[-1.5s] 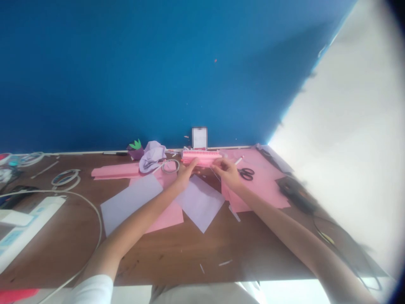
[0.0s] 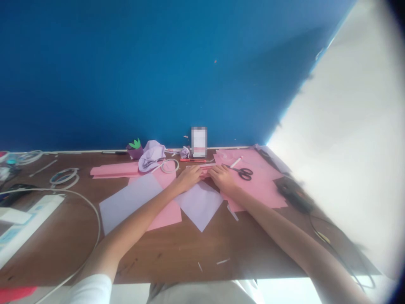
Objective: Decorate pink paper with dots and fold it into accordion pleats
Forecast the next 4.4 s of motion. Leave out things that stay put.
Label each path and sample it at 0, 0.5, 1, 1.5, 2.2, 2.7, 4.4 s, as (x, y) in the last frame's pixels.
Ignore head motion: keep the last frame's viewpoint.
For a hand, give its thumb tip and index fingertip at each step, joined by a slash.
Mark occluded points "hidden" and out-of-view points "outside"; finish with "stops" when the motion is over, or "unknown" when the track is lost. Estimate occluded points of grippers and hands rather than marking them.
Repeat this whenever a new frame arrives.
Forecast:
left hand: (206, 177)/(203, 177) (204, 176)/(202, 175) (204, 176)/(203, 175) (203, 176)/(202, 173) (199, 176)/(199, 177) (198, 178)/(197, 180) (192, 179)/(194, 180)

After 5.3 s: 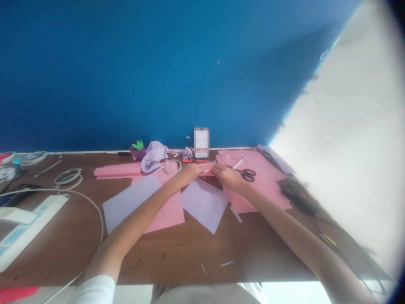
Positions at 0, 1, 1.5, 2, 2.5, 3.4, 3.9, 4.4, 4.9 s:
pleated pink paper: (207, 170) (209, 192) (208, 190) (207, 190) stops
left hand: (204, 174)/(203, 178) (204, 182)/(206, 183) (199, 180)/(202, 183) (202, 181)/(204, 183) (198, 181)/(201, 183) (191, 181)/(190, 180) (190, 180)/(191, 180) (194, 178)/(200, 180) (206, 174)/(204, 180)
right hand: (217, 174)/(210, 174) (216, 180)/(212, 182) (216, 179)/(209, 182) (215, 179)/(211, 182) (217, 179)/(212, 182) (217, 180)/(217, 180) (217, 180)/(217, 180) (216, 181)/(215, 181) (215, 176)/(213, 177)

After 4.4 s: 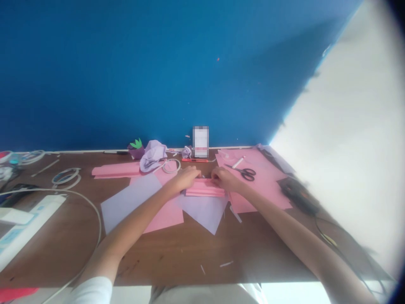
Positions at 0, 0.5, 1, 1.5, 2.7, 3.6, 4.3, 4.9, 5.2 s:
pleated pink paper: (205, 187) (205, 187) (204, 188) (204, 189) (204, 189) (208, 178) (207, 166) (207, 171) (207, 171)
left hand: (193, 178)/(199, 179) (205, 174)/(203, 179) (207, 177)/(202, 180) (207, 178)/(200, 183) (208, 179)/(202, 182) (195, 168)/(192, 171) (199, 168)/(201, 169) (200, 176)/(202, 177) (201, 177)/(202, 177)
right hand: (215, 180)/(215, 180) (214, 176)/(212, 176) (213, 180)/(211, 179) (214, 180)/(214, 181) (214, 179)/(212, 181) (220, 169)/(218, 173) (219, 169)/(212, 168) (217, 178)/(215, 179) (217, 177)/(214, 179)

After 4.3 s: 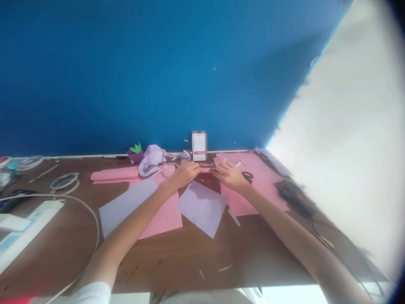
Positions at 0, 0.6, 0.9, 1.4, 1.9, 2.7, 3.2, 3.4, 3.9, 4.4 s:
left hand: (198, 171)/(200, 172) (199, 179)/(200, 181) (200, 180)/(200, 181) (200, 175)/(202, 176) (200, 176)/(201, 178) (205, 179)/(205, 180) (204, 180)/(204, 181) (201, 179)/(201, 183) (195, 179)/(197, 181) (194, 180)/(197, 177)
right hand: (217, 173)/(211, 172) (215, 181)/(213, 183) (215, 180)/(212, 182) (217, 175)/(212, 175) (216, 175)/(212, 176) (213, 178)/(209, 179) (214, 180)/(207, 180) (216, 182)/(207, 181) (223, 181)/(215, 182) unknown

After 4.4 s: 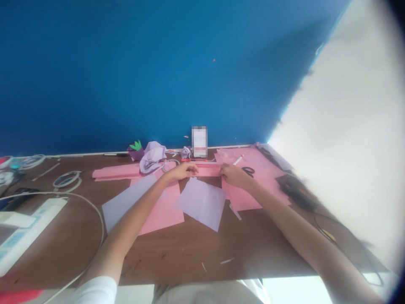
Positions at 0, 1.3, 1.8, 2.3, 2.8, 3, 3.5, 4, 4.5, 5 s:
pleated pink paper: (206, 170) (207, 182) (207, 185) stops
left hand: (195, 176)/(198, 173) (203, 175)/(203, 176) (204, 178)/(202, 181) (205, 175)/(205, 177) (203, 176)/(203, 178) (205, 178)/(204, 179) (205, 178)/(206, 177) (203, 178)/(207, 178) (202, 178)/(204, 177) (205, 176)/(203, 180)

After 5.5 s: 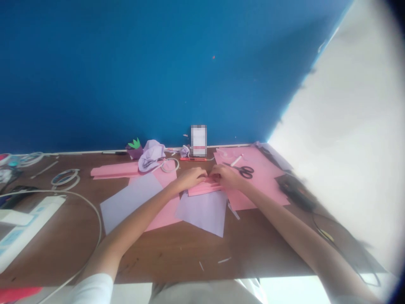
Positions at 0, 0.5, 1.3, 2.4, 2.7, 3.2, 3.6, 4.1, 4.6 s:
pleated pink paper: (206, 187) (206, 186) (206, 186) (206, 185) (205, 186) (204, 184) (203, 178) (198, 169) (200, 171)
left hand: (206, 178)/(207, 178) (205, 178)/(206, 179) (200, 180)/(202, 183) (191, 183)/(193, 182) (192, 185)/(187, 181) (197, 179)/(190, 176) (208, 171)/(205, 176) (200, 163)/(198, 168) (202, 163)/(201, 168)
right hand: (218, 177)/(210, 178) (219, 177)/(209, 178) (220, 177)/(211, 178) (220, 174)/(219, 175) (216, 175)/(215, 177) (215, 178)/(217, 177) (212, 171)/(213, 170) (220, 174)/(212, 167) (221, 173)/(216, 176)

